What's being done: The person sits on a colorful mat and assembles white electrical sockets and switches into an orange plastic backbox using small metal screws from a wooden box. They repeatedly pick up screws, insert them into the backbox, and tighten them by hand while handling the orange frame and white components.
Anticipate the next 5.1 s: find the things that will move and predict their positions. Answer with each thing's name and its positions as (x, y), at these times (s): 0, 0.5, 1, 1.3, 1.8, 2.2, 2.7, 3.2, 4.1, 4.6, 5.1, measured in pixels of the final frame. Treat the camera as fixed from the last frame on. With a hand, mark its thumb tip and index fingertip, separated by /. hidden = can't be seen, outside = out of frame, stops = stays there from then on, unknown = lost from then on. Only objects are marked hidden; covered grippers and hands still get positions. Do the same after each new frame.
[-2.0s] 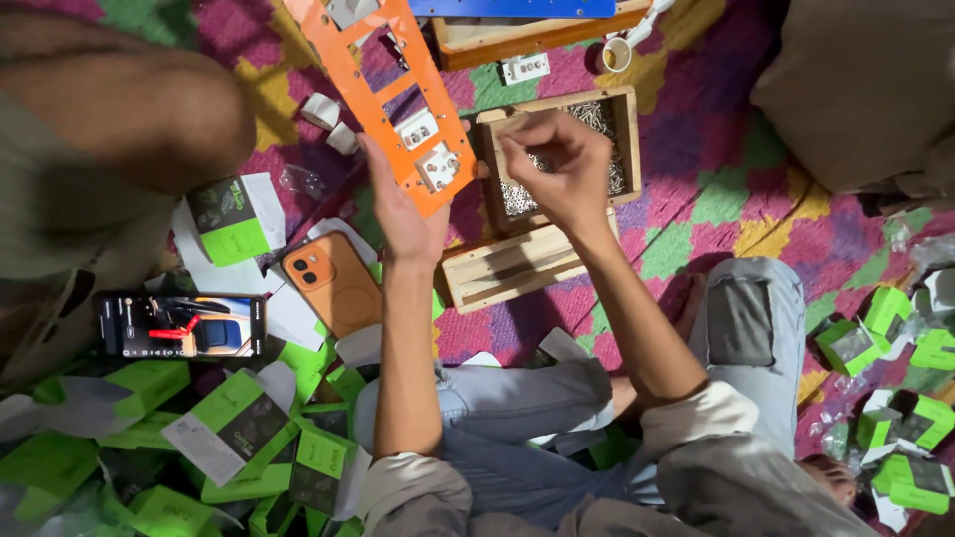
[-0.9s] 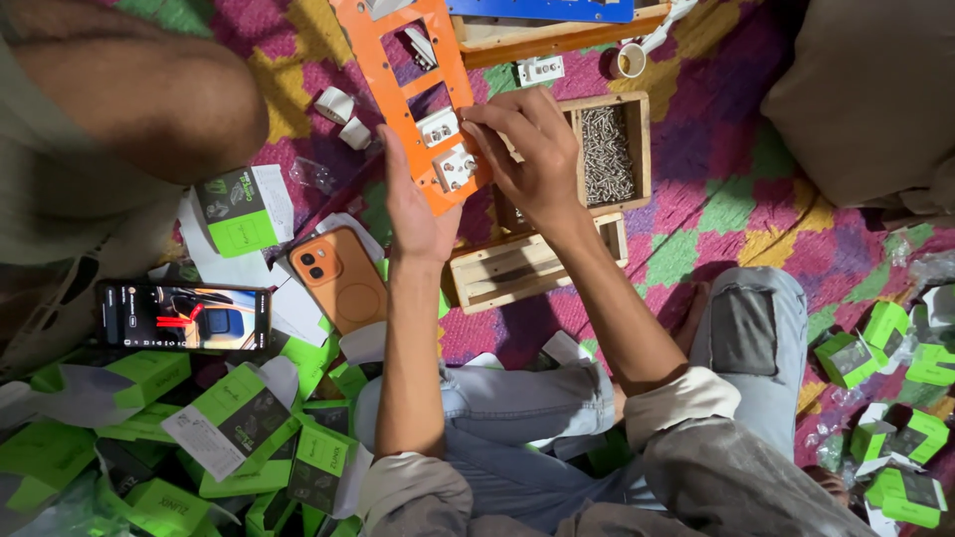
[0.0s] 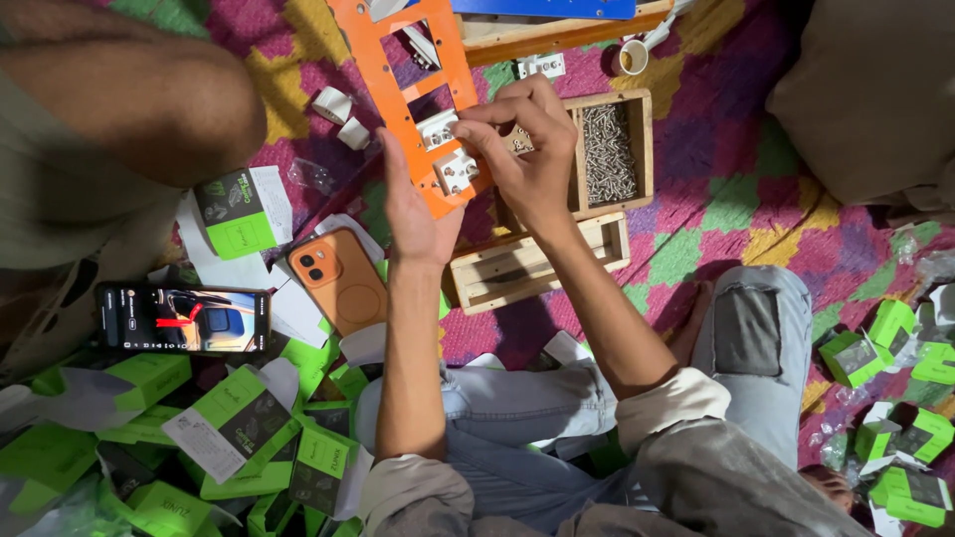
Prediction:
orange plastic switch frame: (412, 84) (393, 78) (393, 76) (392, 75) (393, 77) (393, 78) (395, 78) (400, 79) (479, 57) (459, 81) (470, 63)
phone in orange case: (340, 280) (340, 280) (340, 280) (340, 280) (340, 280) (340, 280) (340, 280) (340, 280) (340, 280) (352, 252) (375, 227)
left hand: (378, 141)/(439, 104) (362, 144)/(419, 97) (358, 140)/(408, 92) (358, 141)/(408, 92) (358, 141)/(412, 94) (358, 142)/(415, 93) (358, 142)/(411, 91) (364, 140)/(413, 89) (399, 153)/(427, 102) (353, 222)/(370, 160) (391, 209)/(365, 213)
right hand: (459, 125)/(474, 112) (465, 176)/(467, 135) (451, 181)/(468, 131) (449, 181)/(471, 129) (448, 183)/(469, 128) (450, 184)/(468, 128) (449, 185)/(469, 122) (457, 178)/(474, 115) (356, 286)/(376, 209) (341, 305)/(347, 197) (402, 223)/(359, 210)

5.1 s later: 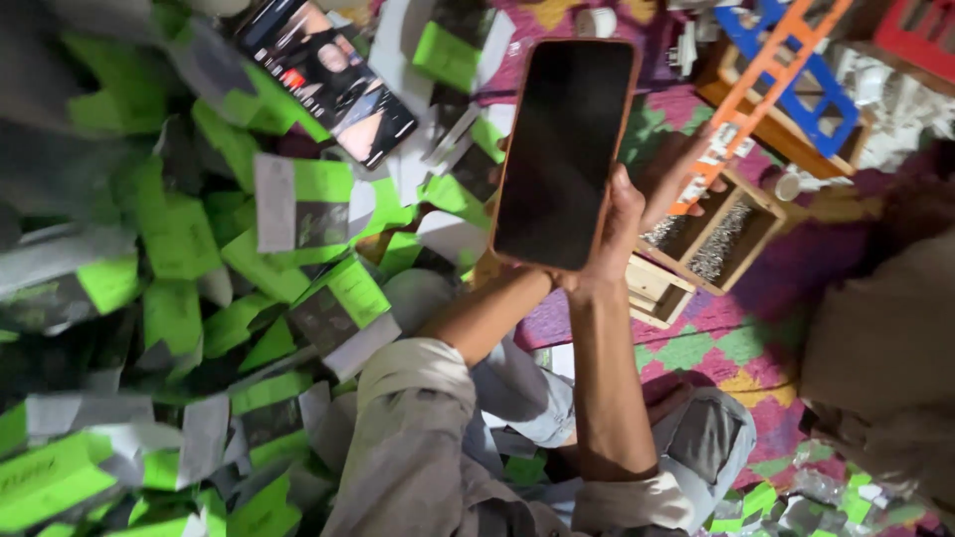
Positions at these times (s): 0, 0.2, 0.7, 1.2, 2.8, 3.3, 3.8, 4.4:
orange plastic switch frame: (751, 98) (754, 100) (746, 106) (743, 102) (693, 157) (671, 173) (652, 187) (696, 83)
phone in orange case: (564, 154) (559, 183) (549, 223) (564, 232) (562, 365) (524, 453) (504, 443) hidden
left hand: (558, 150)/(547, 137) (527, 165)/(489, 170) (520, 184)/(481, 189) (521, 183)/(483, 186) (682, 120)/(724, 142) unknown
right hand: (599, 168)/(550, 130) (624, 198)/(552, 168) (614, 243)/(533, 211) (619, 251)/(528, 202) (638, 390)/(563, 336) (501, 513)/(530, 429) (513, 471)/(509, 426) (539, 341)/(542, 347)

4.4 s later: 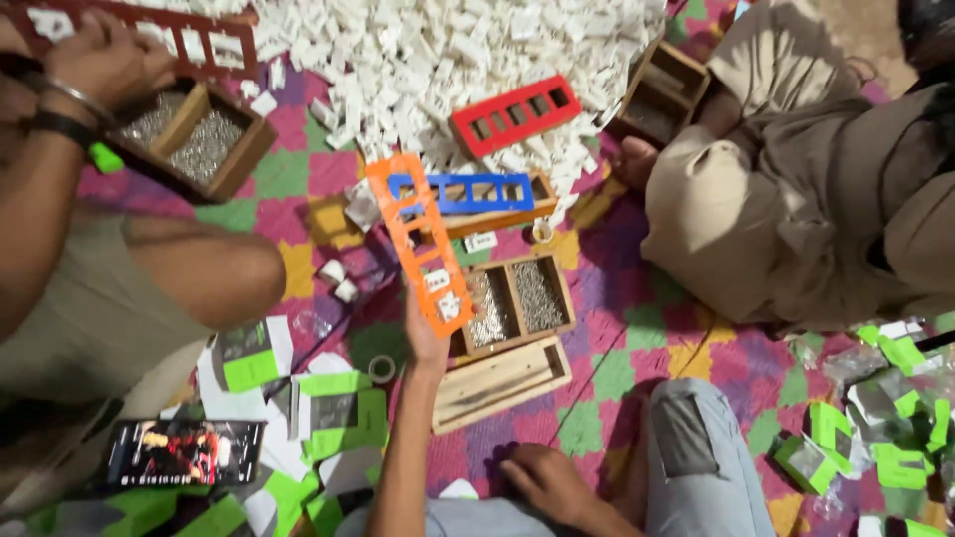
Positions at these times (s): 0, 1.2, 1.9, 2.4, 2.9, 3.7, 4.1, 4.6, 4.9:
orange plastic switch frame: (419, 243) (396, 254) (407, 349) (397, 361) (402, 356) (401, 266) (406, 259) (413, 261) (416, 263)
left hand: (403, 279)/(449, 263) (380, 288)/(417, 266) (367, 332)/(381, 323) (346, 334)/(375, 338) (346, 333)/(376, 328) (416, 302)/(410, 280) (426, 287)/(416, 271) (434, 288)/(426, 279) (441, 291)/(433, 279)
right hand: (504, 474)/(516, 474) (470, 443)/(484, 450) (476, 470)/(497, 485) (474, 467)/(497, 487) (475, 463)/(498, 482) (473, 451)/(488, 460) (539, 322)/(550, 319) (531, 303)/(527, 287) (529, 304)/(526, 289)

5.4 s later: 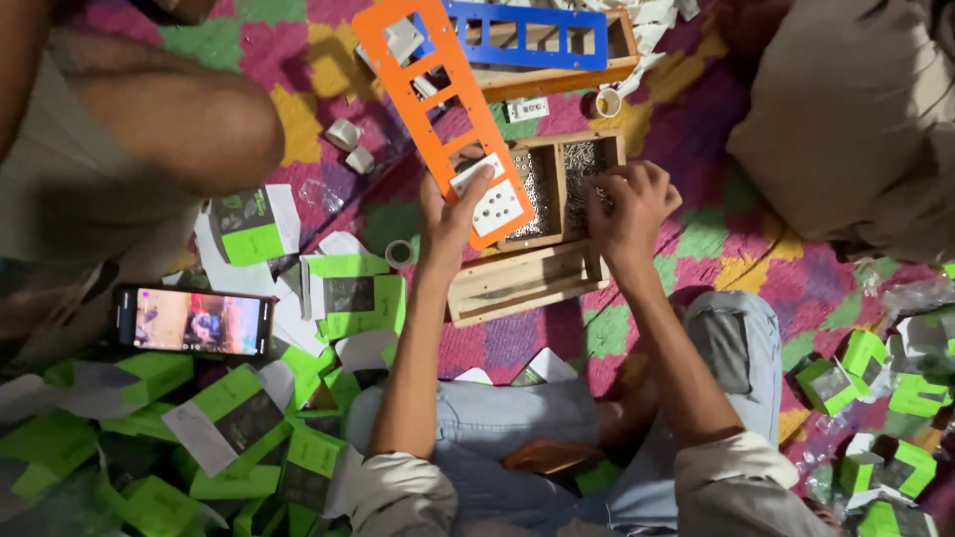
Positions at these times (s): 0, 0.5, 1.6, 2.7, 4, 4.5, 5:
orange plastic switch frame: (443, 119) (458, 128) (487, 133) (492, 112) (524, 205) (414, 169) (456, 189)
left hand: (486, 173)/(476, 157) (494, 185)/(484, 167) (509, 195)/(504, 174) (554, 226)/(514, 148) (569, 256)/(566, 186) (383, 190)/(420, 141) (394, 167)/(467, 142)
right hand: (586, 189)/(593, 184) (585, 200)/(594, 196) (531, 189)/(538, 184) (554, 188)/(544, 171) (607, 168)/(592, 187) (525, 214)/(518, 192) (509, 217)/(513, 209)

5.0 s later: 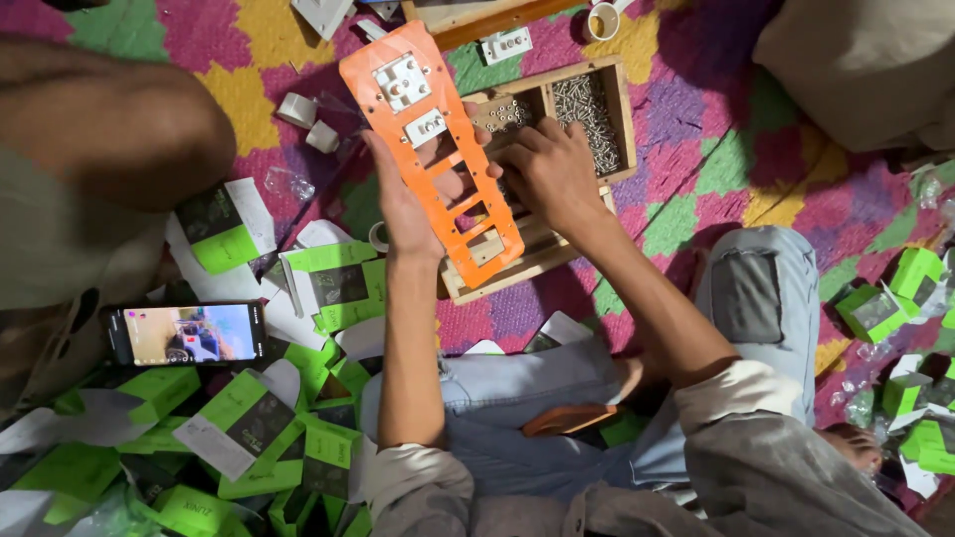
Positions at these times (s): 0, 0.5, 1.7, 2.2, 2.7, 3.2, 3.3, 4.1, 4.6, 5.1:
orange plastic switch frame: (434, 154) (454, 162) (463, 165) (460, 163) (462, 161) (457, 163) (457, 162) (448, 162) stops
left hand: (359, 139)/(440, 95) (389, 135)/(469, 108) (398, 132)/(475, 110) (397, 133)/(476, 114) (405, 132)/(481, 116) (394, 133)/(474, 111) (391, 130)/(473, 113) (378, 131)/(460, 102) (373, 133)/(446, 105) (374, 133)/(449, 97)
right hand: (504, 171)/(507, 162) (534, 138)/(546, 133) (489, 139)/(490, 121) (486, 137)/(488, 117) (483, 128)/(495, 117) (479, 148)/(492, 130) (477, 166)/(494, 127) (476, 179)/(480, 142) stops

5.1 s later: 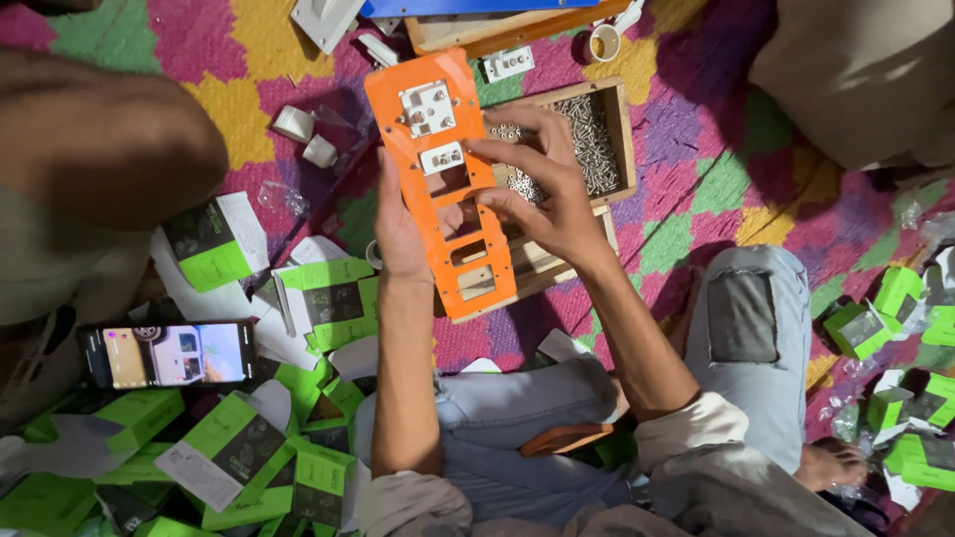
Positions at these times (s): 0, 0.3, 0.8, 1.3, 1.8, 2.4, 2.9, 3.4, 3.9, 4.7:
orange plastic switch frame: (446, 185) (452, 193) (474, 207) (457, 198) (444, 193) (461, 217) (465, 221) (469, 218) (469, 215) (478, 196)
white rectangular switch: (507, 64) (507, 64) (507, 64) (493, 64) (492, 72) (485, 192) (467, 205) (467, 202) (468, 202) (480, 190)
left hand: (374, 154)/(451, 118) (387, 159)/(468, 142) (468, 162)/(473, 156) (416, 139)/(445, 148) (398, 135)/(428, 140) (429, 149)/(455, 158) (439, 149)/(466, 172) (438, 148)/(466, 174) (432, 147)/(462, 172) (461, 157)/(461, 178)
right hand: (473, 204)/(480, 158) (472, 210)/(489, 155) (539, 87)/(543, 69) (507, 75)/(519, 65) (513, 56)/(517, 44) (518, 210)/(520, 208) (500, 228)/(501, 218) (514, 233)/(487, 208) (536, 211)/(530, 196) (491, 197)/(499, 170)

